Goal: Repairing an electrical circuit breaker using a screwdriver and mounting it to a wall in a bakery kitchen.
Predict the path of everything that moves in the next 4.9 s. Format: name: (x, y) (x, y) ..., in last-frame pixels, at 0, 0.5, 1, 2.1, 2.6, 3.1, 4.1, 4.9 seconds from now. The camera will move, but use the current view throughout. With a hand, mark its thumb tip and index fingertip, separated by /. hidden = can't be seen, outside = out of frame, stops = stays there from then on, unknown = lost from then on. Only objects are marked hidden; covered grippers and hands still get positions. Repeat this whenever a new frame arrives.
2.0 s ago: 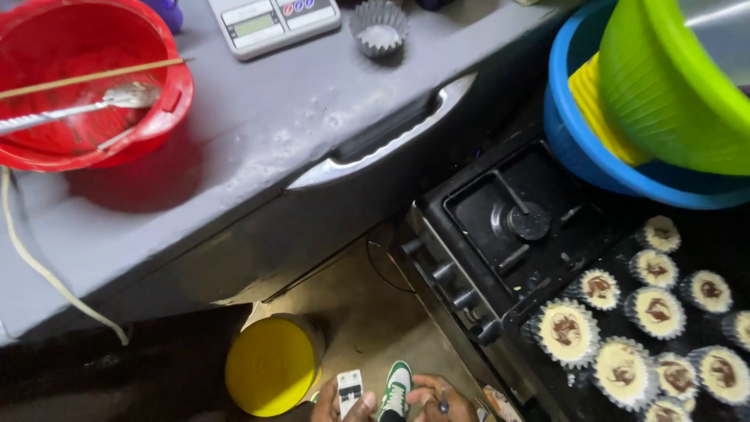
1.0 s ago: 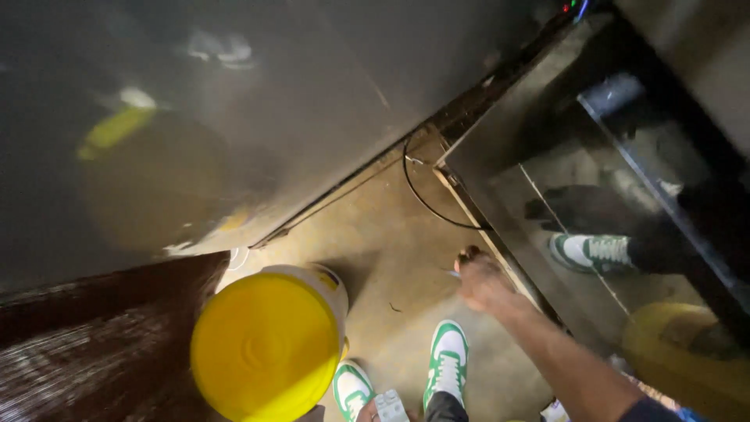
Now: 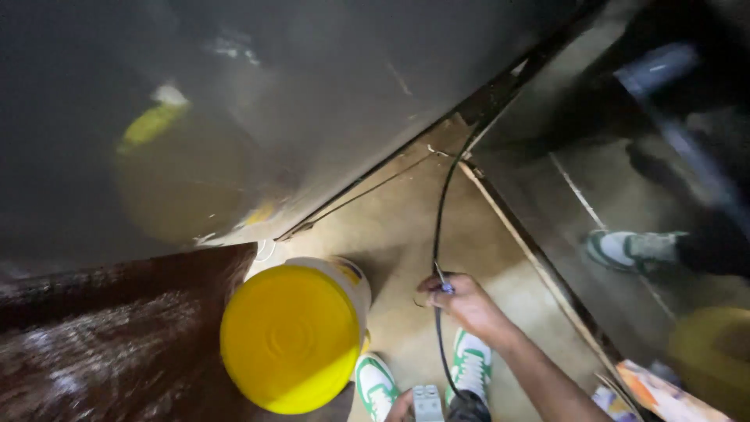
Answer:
white circuit breaker: (427, 403) outside hidden hidden hidden hidden hidden hidden
clear-handled tester screwdriver: (443, 280) (541, 353) hidden hidden hidden hidden hidden hidden
black power cable: (437, 240) (528, 300) hidden hidden hidden hidden hidden hidden
right hand: (429, 297)/(420, 291) (464, 367)/(419, 290) unknown

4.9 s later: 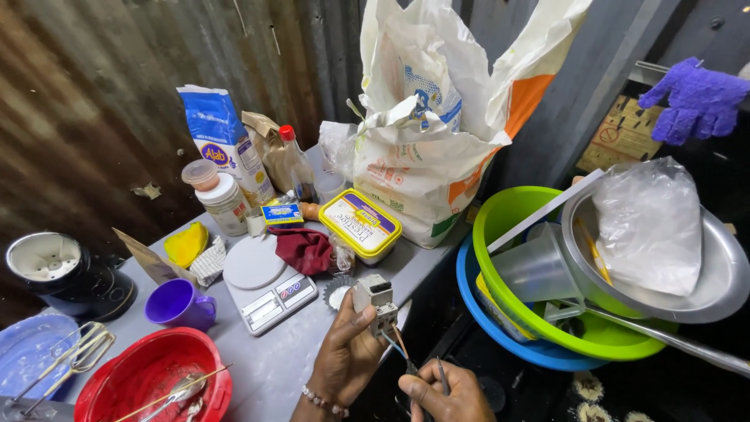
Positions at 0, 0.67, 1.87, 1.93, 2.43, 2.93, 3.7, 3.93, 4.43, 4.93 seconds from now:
white circuit breaker: (375, 301) (374, 307) (391, 309) (390, 310) (398, 308) (399, 302) (401, 300) (401, 302) (411, 309) (411, 312)
clear-handled tester screwdriver: (443, 379) (439, 372) (436, 382) (436, 382) (444, 389) (431, 410) (454, 391) (476, 387) (460, 352) (451, 350)
black power cable: (410, 365) (409, 364) (410, 373) (410, 374) (407, 368) (406, 388) (408, 404) (401, 355) stops
left hand: (376, 309)/(376, 281) (381, 322)/(373, 279) (379, 315)/(402, 318) (379, 316)/(402, 317) (389, 314)/(400, 332) (387, 309)/(406, 313) (386, 313)/(414, 331) (388, 315)/(409, 326) (399, 323)/(414, 335) (398, 326)/(415, 334)
right hand: (401, 379)/(416, 398) (399, 374)/(407, 395) (400, 381)/(402, 392) (399, 382)/(398, 387) (404, 404)/(413, 400) (404, 405)/outside (430, 414)/(423, 386) (467, 396)/(459, 350) (483, 368)/(468, 341) (466, 362)/(459, 341)

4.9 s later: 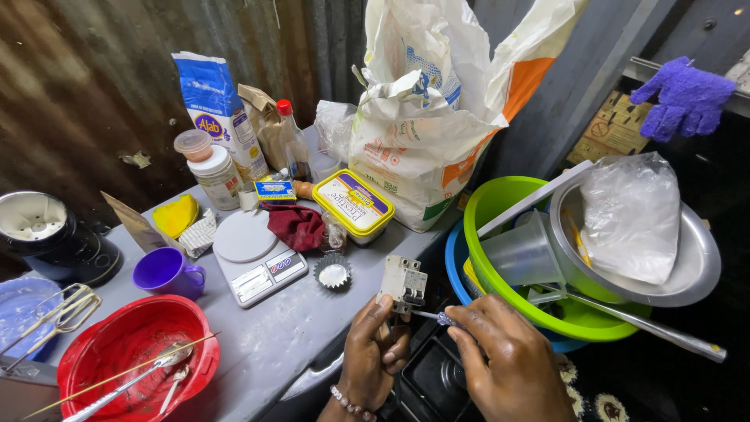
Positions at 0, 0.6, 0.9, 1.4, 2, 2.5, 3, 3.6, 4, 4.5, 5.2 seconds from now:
clear-handled tester screwdriver: (439, 318) (441, 320) (446, 316) (445, 317) (447, 324) (451, 328) (443, 322) (445, 326) (445, 325) (455, 329) (455, 330)
left hand: (389, 296)/(404, 305) (385, 295)/(399, 310) (389, 295)/(401, 314) (391, 295)/(402, 318) (392, 297)/(402, 315) (393, 298)/(402, 316) (383, 296)/(394, 313) (387, 297)/(395, 311) (388, 300)/(404, 319) (384, 300)/(403, 321) (385, 296)/(397, 311)
right hand: (453, 329)/(447, 309) (433, 328)/(443, 308) (436, 322)/(458, 322) (444, 327)/(452, 314) (432, 322)/(464, 319) (431, 335)/(454, 319) (440, 333)/(456, 325) (439, 328)/(459, 334) (441, 335)/(453, 326) (445, 327)/(466, 334) (448, 332)/(457, 334)

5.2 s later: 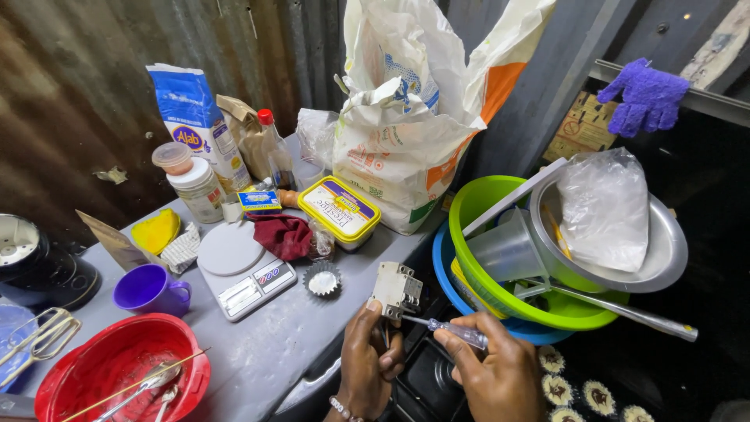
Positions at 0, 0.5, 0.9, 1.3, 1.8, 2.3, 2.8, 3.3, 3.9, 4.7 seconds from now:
white circuit breaker: (396, 290) (402, 288) (403, 289) (405, 288) (408, 288) stops
clear-handled tester screwdriver: (448, 329) (453, 324) (440, 322) (438, 315) (440, 313) (440, 312) (443, 310) (449, 312) (446, 315) (450, 319)
black power cable: (386, 336) (395, 334) (399, 336) (400, 335) (403, 336) stops
left hand: (377, 300)/(389, 314) (380, 300)/(401, 320) (382, 302)/(407, 323) (384, 301)/(411, 324) (387, 302)/(412, 324) (389, 304)/(415, 327) (386, 301)/(408, 322) (393, 304)/(411, 322) stops
right hand: (441, 332)/(450, 334) (451, 332)/(458, 320) (438, 332)/(441, 314) (437, 326)/(444, 311) (434, 326)/(454, 305) (433, 321)/(451, 305) (434, 316)/(459, 315) (444, 318)/(461, 302) (443, 319)/(451, 315) (451, 329)/(453, 314)

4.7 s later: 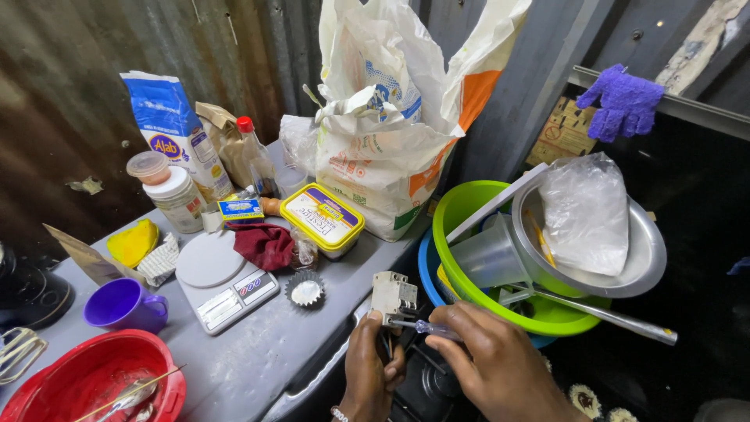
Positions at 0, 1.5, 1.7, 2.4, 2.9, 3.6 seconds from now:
white circuit breaker: (393, 297) (396, 290) (396, 294) (401, 297) (357, 295) (422, 167)
clear-handled tester screwdriver: (429, 328) (443, 327) (444, 332) (457, 340) (474, 354) hidden
black power cable: (388, 346) (386, 342) (387, 342) (395, 342) (402, 304) (412, 244)
left hand: (375, 310)/(394, 330) (381, 302)/(391, 321) (383, 306)/(393, 323) (385, 309)/(405, 316) (372, 319)/(357, 273) (444, 191)/(428, 149)
right hand: (429, 338)/(431, 323) (440, 335)/(443, 323) (441, 336)/(442, 330) (451, 342)/(446, 334) (475, 345)/(467, 348) unknown

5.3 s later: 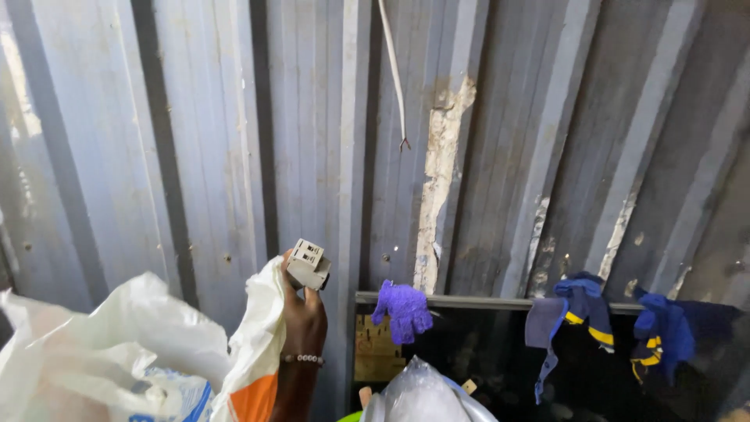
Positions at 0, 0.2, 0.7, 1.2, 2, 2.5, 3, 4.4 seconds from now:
white circuit breaker: (308, 265) (313, 239) (292, 196) (410, 204) (412, 198) (386, 186) stops
clear-handled tester screwdriver: hidden hidden hidden hidden (438, 89) (409, 86) (408, 84) (418, 90)
white cable with stripped ends: (395, 76) (395, 76) (395, 76) (395, 76) (404, 73) (378, 68) (373, 53) (378, 50)
left hand: (310, 289)/(289, 252) (316, 259)/(296, 229) (310, 214)/(286, 197) (412, 233)/(408, 203) (423, 231)/(408, 189) (416, 200)/(392, 175) (429, 205)/(388, 173) (423, 201)/(369, 173)

